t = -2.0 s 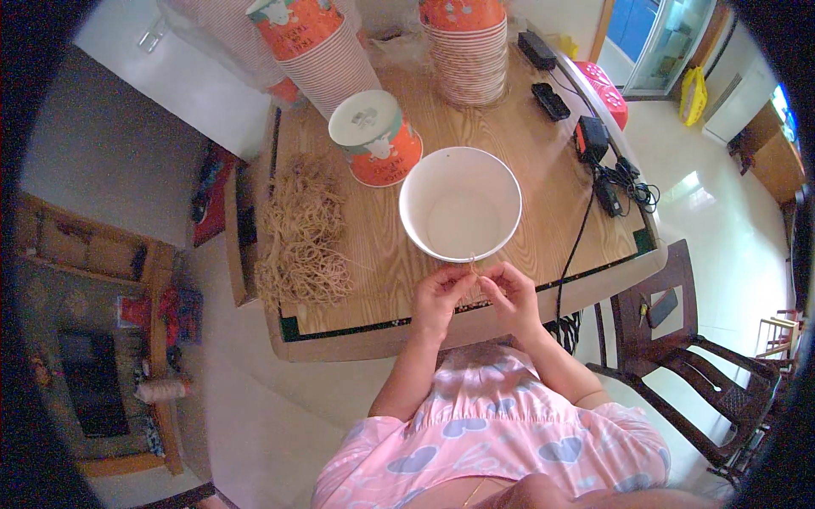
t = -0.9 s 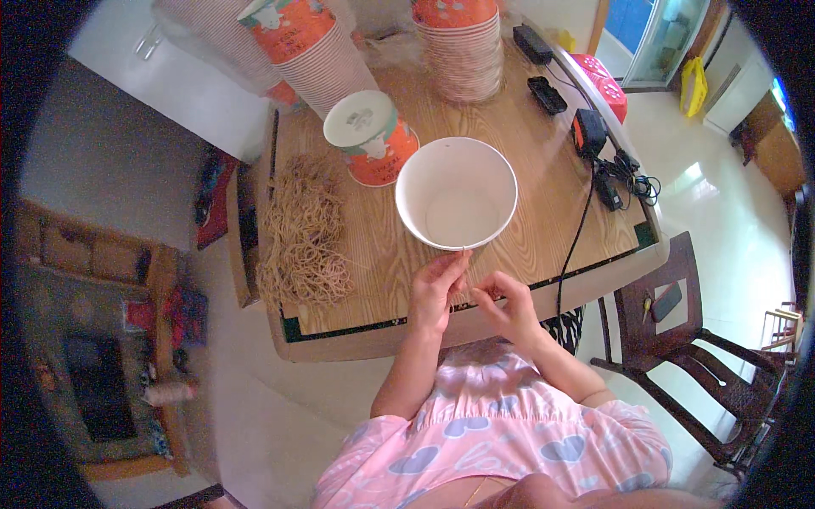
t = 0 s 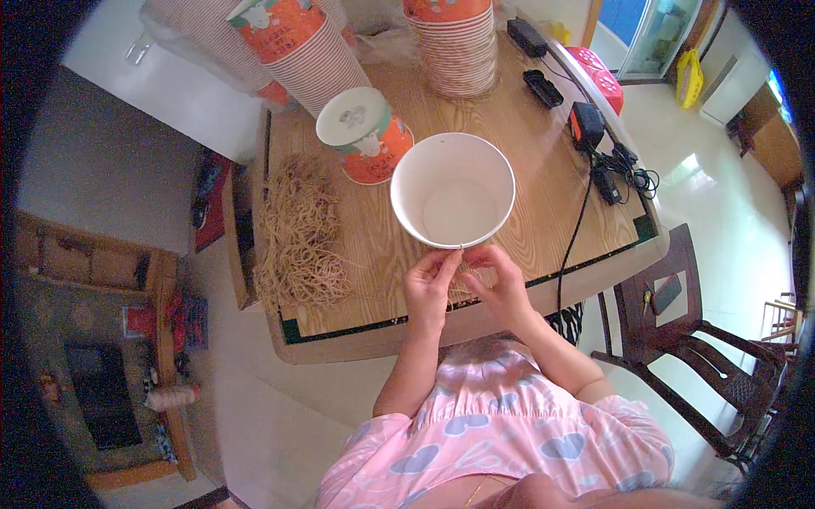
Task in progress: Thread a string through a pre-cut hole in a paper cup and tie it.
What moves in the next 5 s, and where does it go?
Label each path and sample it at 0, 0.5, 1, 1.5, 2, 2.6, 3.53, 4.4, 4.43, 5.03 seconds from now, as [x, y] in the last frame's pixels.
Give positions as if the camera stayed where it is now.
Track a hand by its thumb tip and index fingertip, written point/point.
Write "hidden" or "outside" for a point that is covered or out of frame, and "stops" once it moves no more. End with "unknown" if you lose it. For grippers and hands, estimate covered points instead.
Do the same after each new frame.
orange paper cup with white interior: [453, 191] [453, 191] [453, 191] [453, 191] [462, 188] [444, 182] [433, 226] [475, 250] stops
piece of tan twine: [462, 263] [461, 254] [463, 251] [464, 254] [457, 271] [499, 302] [490, 233] [487, 245] stops
left hand: [455, 256]/[454, 248] [454, 253]/[453, 249] [457, 253]/[455, 253] [463, 252]/[461, 253] [453, 247]/[456, 241] [401, 229]/[398, 231] [433, 298]/[431, 271] [476, 329]/[478, 315] stops
right hand: [470, 273]/[472, 262] [474, 263]/[475, 263] [471, 262]/[473, 262] [469, 272]/[472, 268] [470, 281]/[473, 281] [598, 363]/[590, 358] [557, 296]/[558, 287] [495, 302]/[497, 299] stops

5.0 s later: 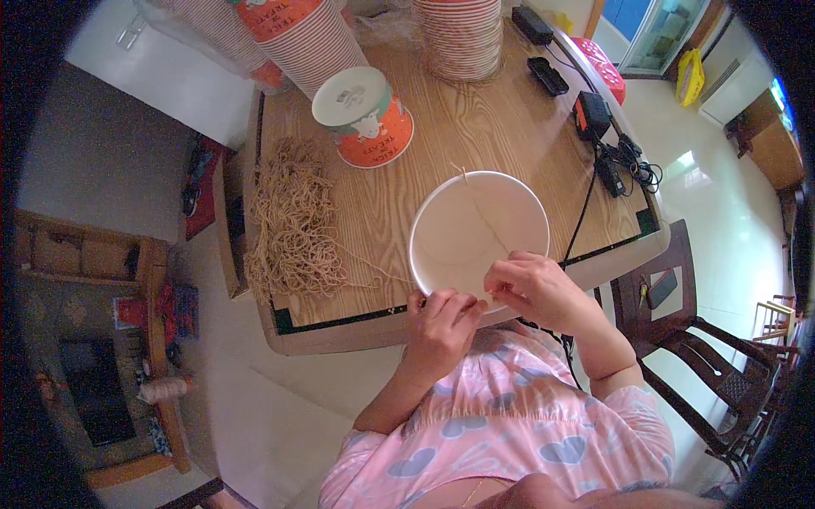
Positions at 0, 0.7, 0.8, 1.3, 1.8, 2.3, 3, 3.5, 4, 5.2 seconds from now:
orange paper cup with white interior: [479, 237] [462, 227] [442, 224] [434, 208] [440, 210] [443, 207] [449, 205] [450, 205] [444, 197] [444, 197]
piece of tan twine: [490, 229] [478, 225] [479, 255] [439, 210] [439, 211] [440, 207] [444, 207] [444, 207] [446, 221] [475, 292]
left hand: [477, 318]/[478, 306] [470, 304]/[477, 296] [459, 298]/[467, 287] [447, 280]/[454, 264] [449, 283]/[458, 265] [451, 279]/[460, 264] [453, 279]/[464, 260] [454, 277]/[462, 262] [458, 288]/[459, 280] [457, 279]/[459, 274]
right hand: [501, 294]/[500, 288] [518, 288]/[506, 276] [525, 284]/[527, 273] [475, 272]/[483, 260] [476, 272]/[483, 264] [476, 276]/[487, 264] [480, 273]/[488, 265] [471, 278]/[477, 270] [479, 312]/[479, 307] [506, 314]/[506, 309]

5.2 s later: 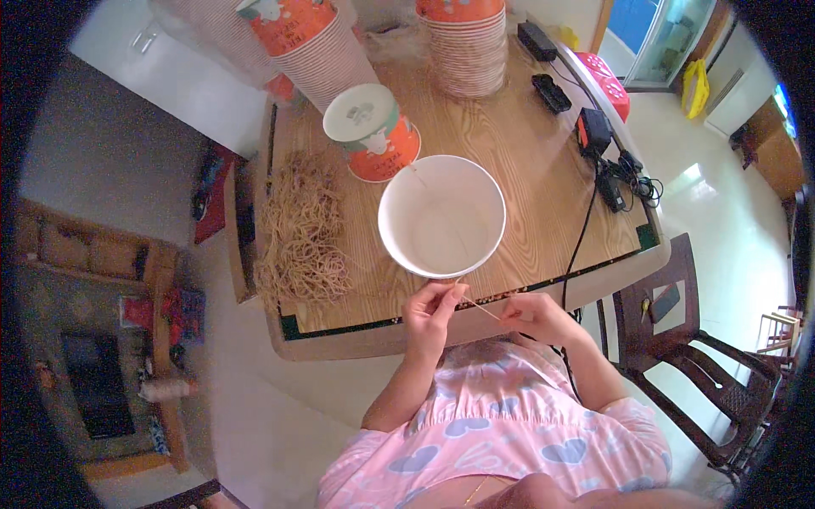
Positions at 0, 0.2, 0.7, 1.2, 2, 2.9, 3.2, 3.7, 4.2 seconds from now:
orange paper cup with white interior: [442, 218] [442, 218] [442, 218] [457, 222] [405, 231] [436, 217] [440, 215] [457, 209] [446, 213]
piece of tan twine: [476, 304] [484, 306] [480, 287] [430, 236] [462, 299] [417, 245] [416, 254] [422, 241] [419, 239]
left hand: [458, 291]/[461, 287] [459, 295]/[460, 292] [448, 251]/[467, 237] [467, 306]/[474, 295] [458, 269]/[451, 248] [432, 287]/[431, 280] [445, 280]/[444, 276] [445, 275]/[443, 275] [454, 287]/[446, 285]
right hand: [506, 326]/[505, 321] [520, 318]/[519, 314] [511, 305]/[510, 302] [492, 309]/[489, 304] [478, 308]/[477, 306] [457, 289]/[456, 282] [456, 291]/[452, 283] [459, 292]/[457, 286] [465, 286]/[465, 280]

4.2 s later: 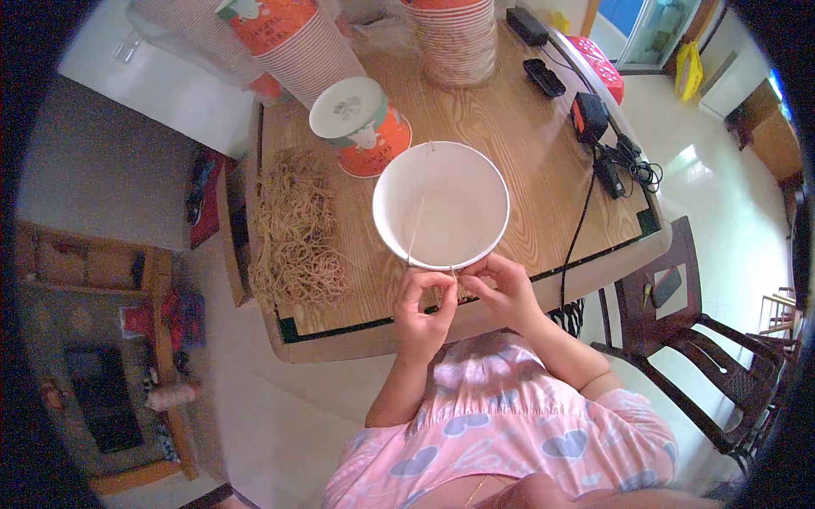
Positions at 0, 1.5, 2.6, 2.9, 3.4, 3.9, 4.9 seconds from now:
piece of tan twine: [414, 234] [420, 239] [443, 226] stops
left hand: [452, 283]/[444, 281] [440, 290]/[438, 287] [462, 305]/[463, 294] [458, 307]/[462, 293] [448, 294]/[446, 289] [461, 296]/[458, 291] [465, 297]/[465, 294]
right hand: [464, 281]/[463, 274] [471, 294]/[473, 288] [477, 289]/[477, 283] [476, 289]/[472, 282] [479, 289]/[475, 278] [477, 293]/[478, 281] [479, 301]/[485, 291]

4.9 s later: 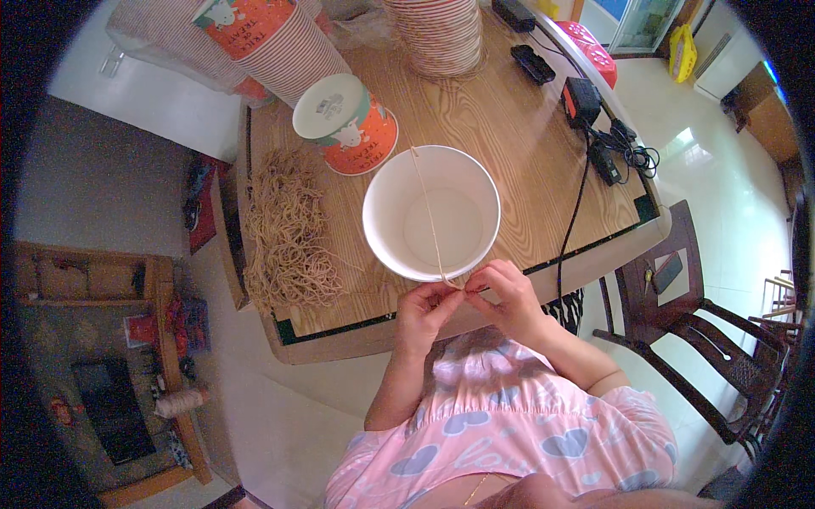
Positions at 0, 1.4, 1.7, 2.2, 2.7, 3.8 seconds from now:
left hand: [458, 293]/[458, 289] [453, 288]/[449, 283] [455, 288]/[452, 282] [452, 286]/[449, 282] [435, 296]/[432, 293] [459, 304]/[460, 302]

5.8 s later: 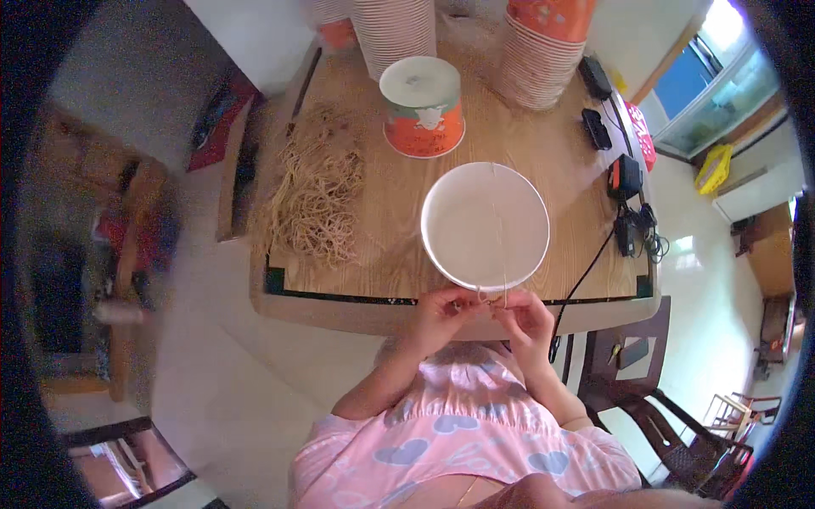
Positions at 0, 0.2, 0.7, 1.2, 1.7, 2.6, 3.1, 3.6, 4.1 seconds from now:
piece of tan twine: [502, 239] [507, 238] [507, 235] [510, 230] [516, 230] [516, 228] [516, 228] [507, 226] [504, 225]
left hand: [478, 307]/[476, 298] [481, 304]/[480, 296] [483, 289]/[491, 297] [480, 289]/[490, 290] [478, 303]/[478, 299] stops
right hand: [500, 311]/[502, 305] [503, 311]/[507, 313] [506, 305]/[509, 307] [503, 310]/[505, 308] [502, 303]/[503, 296] [502, 304]/[505, 299] [494, 309]/[495, 302] [491, 303]/[491, 292] [485, 302]/[485, 295]

